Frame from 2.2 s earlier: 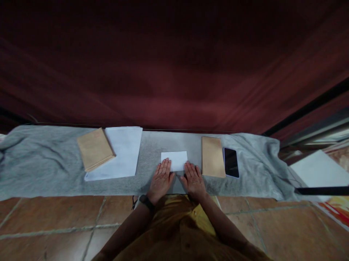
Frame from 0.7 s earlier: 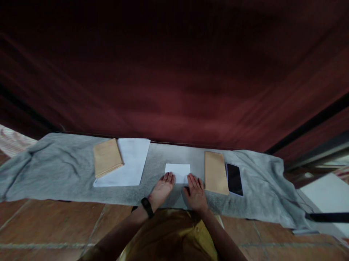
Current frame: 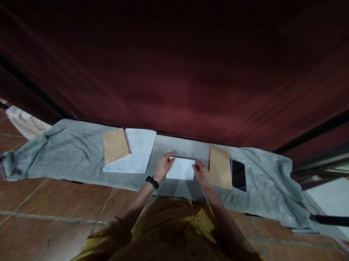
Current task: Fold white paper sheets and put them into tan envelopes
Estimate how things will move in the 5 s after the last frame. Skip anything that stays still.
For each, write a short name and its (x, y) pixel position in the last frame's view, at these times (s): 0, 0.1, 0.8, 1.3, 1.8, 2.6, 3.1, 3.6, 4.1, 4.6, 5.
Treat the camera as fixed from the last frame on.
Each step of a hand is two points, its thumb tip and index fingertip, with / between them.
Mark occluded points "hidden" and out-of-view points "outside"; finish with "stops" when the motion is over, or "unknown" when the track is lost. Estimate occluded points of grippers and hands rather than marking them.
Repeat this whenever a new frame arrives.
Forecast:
folded white paper sheet: (181, 169) (180, 169) (178, 164) (179, 165) (178, 163) (174, 165) (173, 168) (173, 167) (181, 162) stops
tan envelope: (116, 145) (116, 145) (116, 145) (116, 145) (116, 145) (116, 145) (113, 145) (104, 156) (158, 169) (158, 164) (158, 163)
left hand: (173, 158)/(175, 156) (173, 160)/(176, 156) (178, 172)/(179, 161) (177, 172)/(173, 160) (186, 177)/(186, 165) (170, 173)/(171, 163) (112, 154)/(107, 156) (118, 165)/(112, 171) (170, 179)/(170, 181) (173, 182)/(174, 183) (175, 180)/(173, 182)
right hand: (194, 164)/(193, 166) (194, 164)/(192, 166) (184, 174)/(186, 163) (189, 175)/(193, 164) (187, 180)/(185, 168) (176, 175)/(178, 164) (176, 176)/(178, 165) (176, 175)/(177, 165) (174, 173)/(171, 172) (177, 174)/(174, 171) (179, 173)/(177, 171)

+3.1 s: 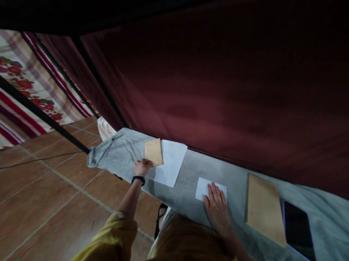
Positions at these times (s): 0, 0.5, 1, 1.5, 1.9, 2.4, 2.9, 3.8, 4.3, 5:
folded white paper sheet: (210, 191) (210, 191) (223, 189) (223, 189) (223, 189) (223, 189) (223, 189) (223, 189) (223, 189) (214, 190)
tan envelope: (153, 152) (147, 161) (188, 184) (188, 179) (189, 178) (196, 187) (198, 191) (201, 194) (203, 196) (174, 188)
left hand: (151, 160)/(148, 161) (156, 171)/(151, 176) (201, 201)/(200, 202) (204, 204)/(204, 205) (206, 204)/(204, 205) (212, 218)/(211, 217) (204, 209)/(212, 184) (206, 211)/(218, 191) (200, 207)/(211, 187) (173, 198)/(176, 177)
right hand: (205, 198)/(208, 186) (206, 197)/(208, 186) (205, 194)/(200, 192) (207, 196)/(204, 191) (211, 196)/(208, 193) (214, 197)/(211, 196) (220, 200)/(216, 195) unknown

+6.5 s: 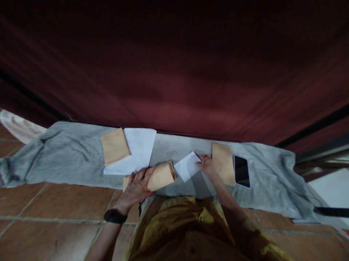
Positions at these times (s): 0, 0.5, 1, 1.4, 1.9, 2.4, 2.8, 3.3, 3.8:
tan envelope: (151, 178) (153, 177) (154, 177) (155, 177) (168, 171) (169, 171) (172, 168) (176, 159) (182, 159)
left hand: (152, 190)/(154, 168) (155, 189)/(155, 165) (157, 189)/(156, 166) (158, 188)/(158, 164) (169, 183)/(171, 160) (169, 183)/(173, 160) (171, 179)/(176, 158) (171, 172)/(168, 168) (178, 167)/(178, 161)
right hand: (197, 163)/(198, 160) (197, 163)/(197, 164) (198, 165)/(198, 166) (197, 168)/(199, 173) (187, 173)/(185, 176) (190, 173)/(188, 171) (190, 170)/(189, 167) (192, 169)/(190, 167) (197, 174)/(197, 171)

